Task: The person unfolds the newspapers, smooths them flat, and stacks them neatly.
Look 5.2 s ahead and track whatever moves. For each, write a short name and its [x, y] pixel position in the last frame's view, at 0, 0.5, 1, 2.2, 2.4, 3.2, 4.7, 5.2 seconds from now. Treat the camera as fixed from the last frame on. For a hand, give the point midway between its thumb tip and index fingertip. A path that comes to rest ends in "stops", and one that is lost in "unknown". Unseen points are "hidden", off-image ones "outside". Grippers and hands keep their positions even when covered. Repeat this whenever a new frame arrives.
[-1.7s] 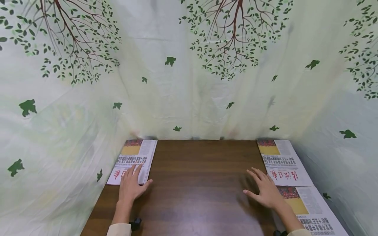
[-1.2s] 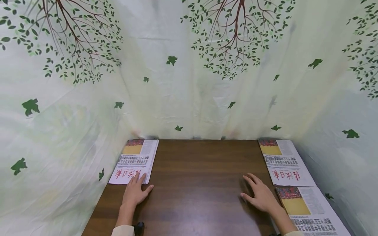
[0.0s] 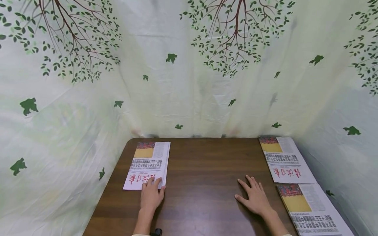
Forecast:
Chinese newspaper: [148, 165] [157, 166] [167, 168] [195, 170] [199, 171] [205, 173] [209, 175] [210, 175]
left hand: [158, 183] [167, 183] [178, 186] [207, 191] [211, 192] [213, 192] [208, 198] [206, 188]
right hand: [231, 187] [231, 187] [231, 187] [225, 188] [221, 187] [220, 189] [220, 191] [223, 186]

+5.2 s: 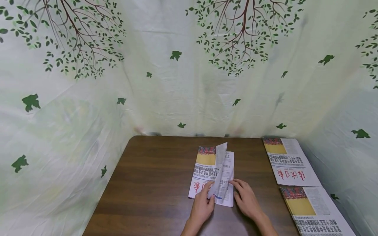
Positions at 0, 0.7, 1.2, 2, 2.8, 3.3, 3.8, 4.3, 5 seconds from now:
Chinese newspaper: [213, 175] [212, 176] [215, 176] [211, 177] [209, 178] [207, 177] stops
left hand: [208, 188] [208, 191] [198, 191] [185, 193] [179, 191] [174, 192] [165, 192] [164, 194] [162, 194]
right hand: [226, 186] [223, 191] [223, 193] [226, 194] [227, 193] [228, 193] [230, 193] [232, 193] [232, 194]

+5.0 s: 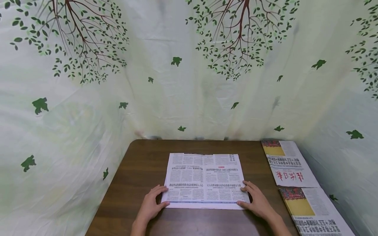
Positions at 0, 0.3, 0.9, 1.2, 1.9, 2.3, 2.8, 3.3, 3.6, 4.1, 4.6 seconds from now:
Chinese newspaper: [204, 180] [204, 180] [205, 179] [205, 180] [205, 184] [205, 185] [205, 186] [206, 187] [207, 188] [207, 190] [209, 197]
right hand: [233, 196] [232, 196] [234, 197] [234, 197] [235, 201] [238, 198] [239, 196] [241, 192] [240, 192] [241, 193] [243, 191]

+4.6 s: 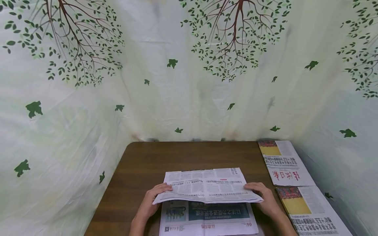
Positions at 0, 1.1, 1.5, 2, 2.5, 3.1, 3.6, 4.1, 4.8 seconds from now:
Chinese newspaper: [206, 198] [207, 200] [207, 199] [208, 190] [207, 187] [207, 185] stops
left hand: [164, 192] [164, 182] [164, 181] [165, 178] [164, 179] [164, 177] [165, 173] [165, 170] [166, 174]
right hand: [240, 191] [242, 182] [242, 180] [242, 178] [238, 181] [237, 178] stops

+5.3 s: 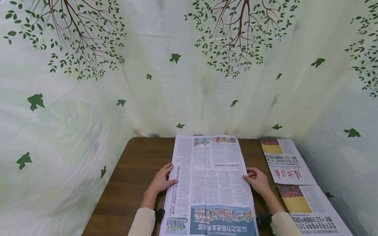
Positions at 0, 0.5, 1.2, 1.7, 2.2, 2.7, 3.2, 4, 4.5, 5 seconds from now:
left hand: [170, 172] [170, 172] [175, 178] [201, 187] [209, 189] [219, 189] [230, 189] [242, 187] [241, 189] [238, 191]
right hand: [240, 173] [241, 185] [240, 191] [240, 193] [242, 188] [241, 189] [241, 191] [240, 192] [240, 191] [243, 185]

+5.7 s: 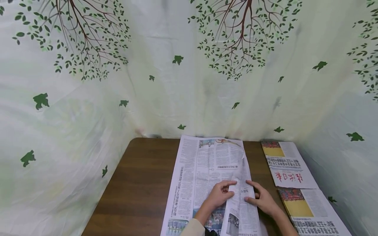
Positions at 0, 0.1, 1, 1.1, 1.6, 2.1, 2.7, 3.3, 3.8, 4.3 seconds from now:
left hand: [230, 187] [229, 186] [227, 178] [225, 177] [213, 172] [198, 169] [185, 168] [176, 170] [170, 173] [166, 175]

